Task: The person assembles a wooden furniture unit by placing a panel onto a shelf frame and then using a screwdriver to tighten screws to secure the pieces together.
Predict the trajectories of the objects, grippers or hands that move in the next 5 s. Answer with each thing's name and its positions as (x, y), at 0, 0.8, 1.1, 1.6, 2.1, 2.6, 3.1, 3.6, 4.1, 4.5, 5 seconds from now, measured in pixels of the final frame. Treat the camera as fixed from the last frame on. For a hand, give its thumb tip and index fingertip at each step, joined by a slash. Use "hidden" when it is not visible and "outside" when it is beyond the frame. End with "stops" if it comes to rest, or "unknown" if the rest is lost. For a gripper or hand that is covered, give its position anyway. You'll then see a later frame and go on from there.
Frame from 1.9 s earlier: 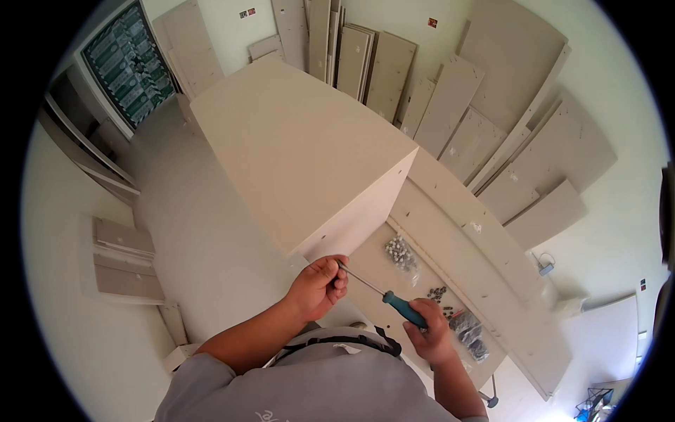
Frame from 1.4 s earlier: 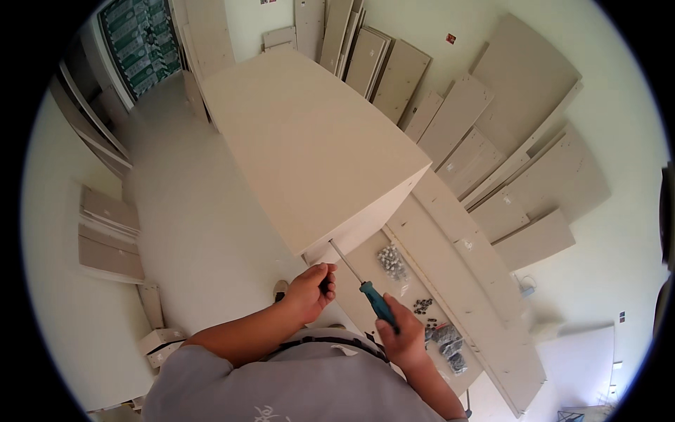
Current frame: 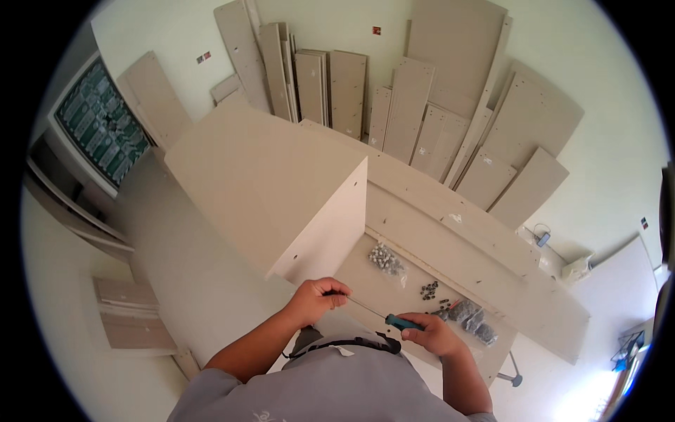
teal-handled screwdriver: (390, 319) (390, 222) (394, 209) (390, 216) (383, 319) (258, 312) (185, 266) (164, 211) (175, 179) (195, 169) (194, 155)
left hand: (345, 299)/(348, 293) (256, 210)/(254, 206) (267, 213)/(266, 202) (268, 214)/(266, 202) (230, 218)/(236, 216) (195, 299)/(198, 297) (168, 264)/(171, 266) (152, 213)/(152, 216) (172, 169)/(174, 170) (195, 141)/(198, 144) (205, 129)/(206, 134)
right hand: (402, 334)/(397, 318) (400, 240)/(402, 227) (409, 222)/(408, 212) (397, 242)/(400, 231) (373, 329)/(383, 321) (260, 327)/(266, 314) (190, 275)/(191, 266) (170, 216)/(173, 212) (172, 191)/(178, 183) (188, 180)/(197, 175) (185, 158)/(189, 162)

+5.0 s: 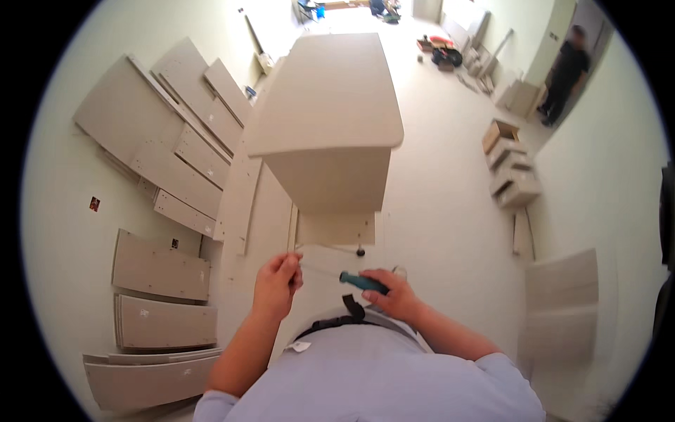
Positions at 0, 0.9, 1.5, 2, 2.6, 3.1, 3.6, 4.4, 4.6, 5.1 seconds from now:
teal-handled screwdriver: (347, 277) (400, 249) (386, 221) (366, 198) (379, 189) (390, 196) (361, 233) (310, 280) (310, 283) (309, 292)
left hand: (292, 255)/(300, 258) (268, 156)/(268, 158) (292, 123)/(296, 116) (299, 126)/(303, 120) (310, 129)/(310, 129) (308, 130)/(309, 132) (286, 117)/(294, 107) (280, 249)/(284, 256) (280, 253)/(283, 262) (289, 255)/(293, 261)
right hand: (365, 295)/(364, 274) (398, 276)/(411, 255) (381, 251)/(395, 231) (362, 230)/(373, 208) (381, 219)/(393, 206) (382, 224)/(396, 206) (343, 251)/(362, 241) (317, 304)/(317, 281) (316, 311)/(317, 287) (314, 314)/(316, 290)

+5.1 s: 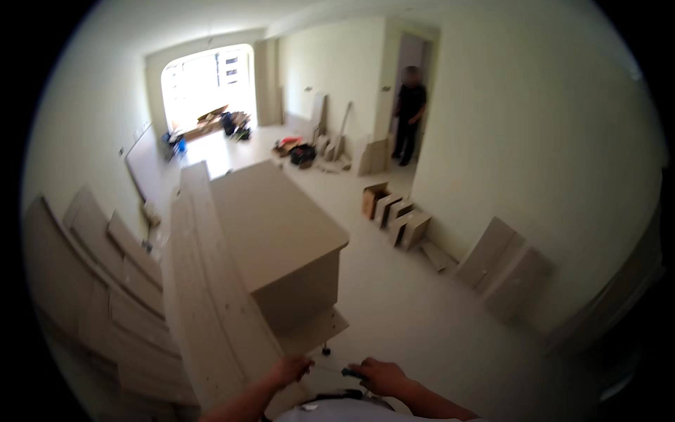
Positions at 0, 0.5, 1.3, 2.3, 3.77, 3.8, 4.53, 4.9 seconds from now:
teal-handled screwdriver: (347, 371) (309, 333) (279, 313) (306, 320) (423, 228) (420, 224) (368, 189) (353, 199)
left hand: (307, 360)/(311, 364) (274, 298)/(283, 304) (217, 274)/(223, 283) (258, 254)/(254, 258) (375, 226)/(377, 229) (371, 225)/(374, 227) (353, 202)/(354, 204) (345, 214)/(343, 218)
right hand: (364, 382)/(351, 366) (320, 358)/(318, 341) (285, 334)/(283, 317) (315, 341)/(309, 326) (431, 236)/(427, 229) (427, 232)/(423, 224) (378, 188)/(368, 186) (361, 195)/(350, 197)

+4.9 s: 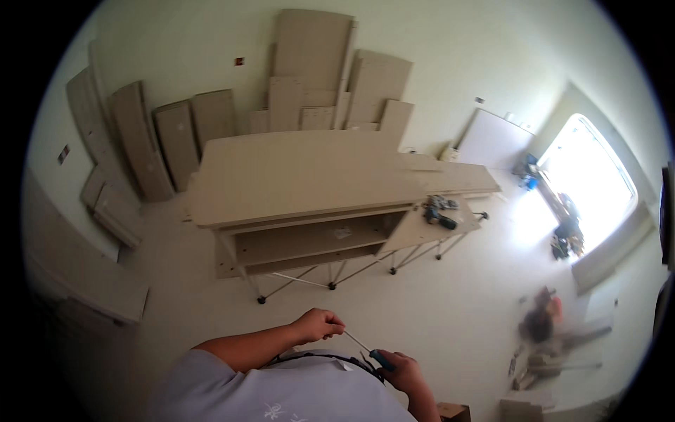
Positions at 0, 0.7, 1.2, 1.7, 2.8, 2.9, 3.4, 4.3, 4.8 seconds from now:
teal-handled screwdriver: (374, 354) (313, 297) (274, 268) (245, 244) (262, 226) (262, 225) (245, 229) (243, 240) (247, 241)
left hand: (343, 329)/(342, 328) (296, 291)/(292, 285) (233, 249)/(222, 244) (233, 245)/(232, 242) (241, 243)/(233, 230) (240, 244)/(233, 231) (239, 245)/(235, 234) (238, 250)/(237, 242) (237, 246)/(234, 237)
right hand: (378, 371)/(380, 352) (318, 304)/(315, 294) (281, 279)/(274, 271) (251, 255)/(243, 250) (263, 238)/(262, 228) (263, 238)/(265, 228) (241, 241)/(252, 230) (239, 230)/(237, 239) (242, 223)/(240, 248)

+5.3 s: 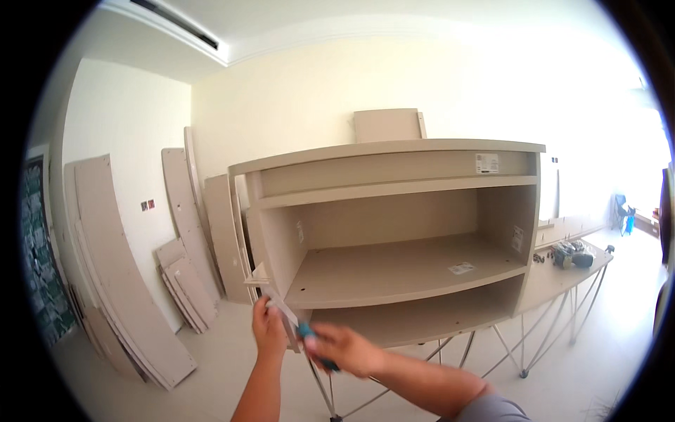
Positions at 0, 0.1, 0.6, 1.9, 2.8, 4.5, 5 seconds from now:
teal-handled screwdriver: (304, 330) (338, 376) hidden (491, 356) (500, 305) (513, 230) (511, 231)
left hand: (278, 309)/(275, 301) (272, 343)/(272, 343) (367, 408)/(367, 414) (458, 326)/(457, 337) (502, 251)/(498, 259) (516, 214)/(518, 215) (400, 152)/(384, 140)
right hand: (313, 342)/(311, 348) (346, 384)/(341, 383) outside (487, 367)/(492, 350) (499, 327)/(505, 310) (505, 260)/(525, 239) (503, 248)/(498, 239)

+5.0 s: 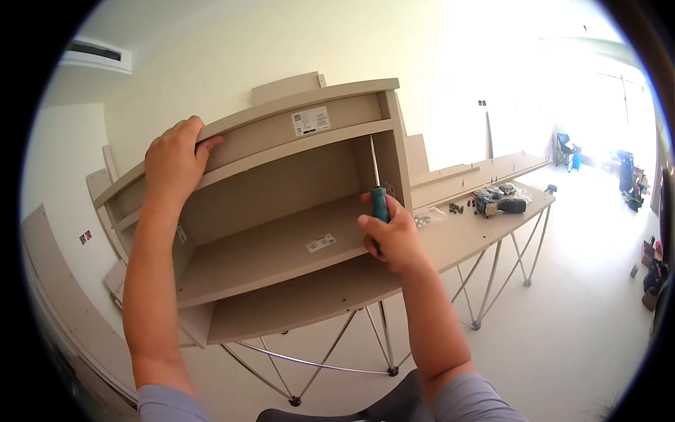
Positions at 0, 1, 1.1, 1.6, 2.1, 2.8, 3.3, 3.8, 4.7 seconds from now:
teal-handled screwdriver: (379, 193) (436, 334) (422, 368) (416, 388) (409, 411) (460, 256) (452, 245) (453, 218) (453, 218)
left hand: (212, 141)/(194, 135) (138, 172)/(130, 163) (135, 174)/(123, 167) (124, 180)/(111, 170) (140, 231)/(139, 210) (130, 231)/(121, 213) (122, 241)/(114, 222) (96, 224)/(94, 236) (125, 215)/(124, 242)
right hand: (362, 216)/(365, 204) (422, 344)/(429, 341) (420, 381)/(425, 377) (424, 397)/(427, 396) outside/(418, 417) (465, 273)/(468, 266) (465, 251)/(467, 240) (407, 199)/(404, 190) (416, 184)/(406, 192)

